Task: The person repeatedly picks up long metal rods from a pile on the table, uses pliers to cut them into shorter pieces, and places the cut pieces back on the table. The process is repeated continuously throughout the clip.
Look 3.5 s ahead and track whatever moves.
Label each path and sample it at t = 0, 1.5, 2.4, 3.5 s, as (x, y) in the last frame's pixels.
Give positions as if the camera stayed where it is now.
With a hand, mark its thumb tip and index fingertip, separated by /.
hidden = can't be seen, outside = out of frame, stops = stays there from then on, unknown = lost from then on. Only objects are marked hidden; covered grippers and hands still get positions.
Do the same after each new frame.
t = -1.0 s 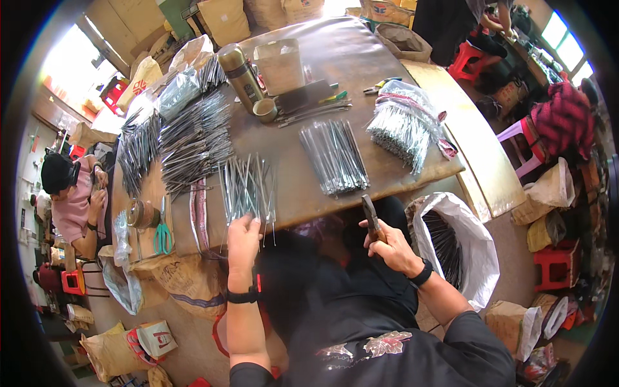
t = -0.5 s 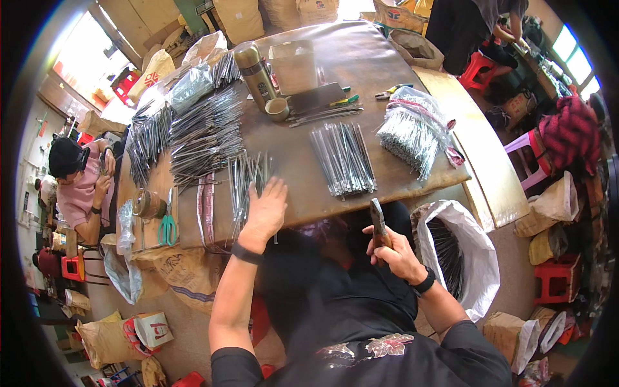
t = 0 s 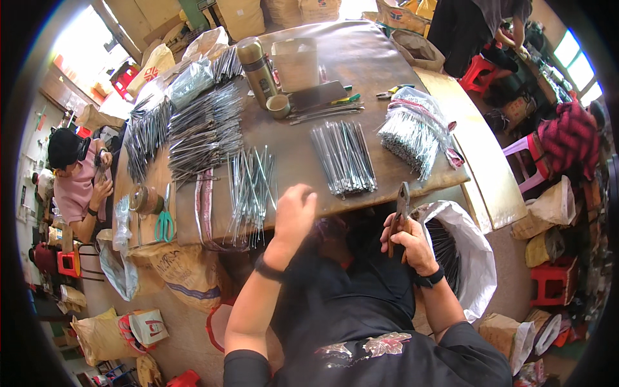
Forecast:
dark metal pliers: (399, 215) (435, 154) (433, 154) (387, 213)
long thin metal rod: hidden (283, 180) (291, 189) (295, 206)
left hand: (312, 194)/(309, 191) (281, 215)/(280, 210) (288, 229)/(287, 222) (329, 249)/(323, 239)
right hand: (395, 238)/(386, 225) (424, 164)/(434, 156) (422, 153)/(434, 150) (364, 219)/(367, 215)

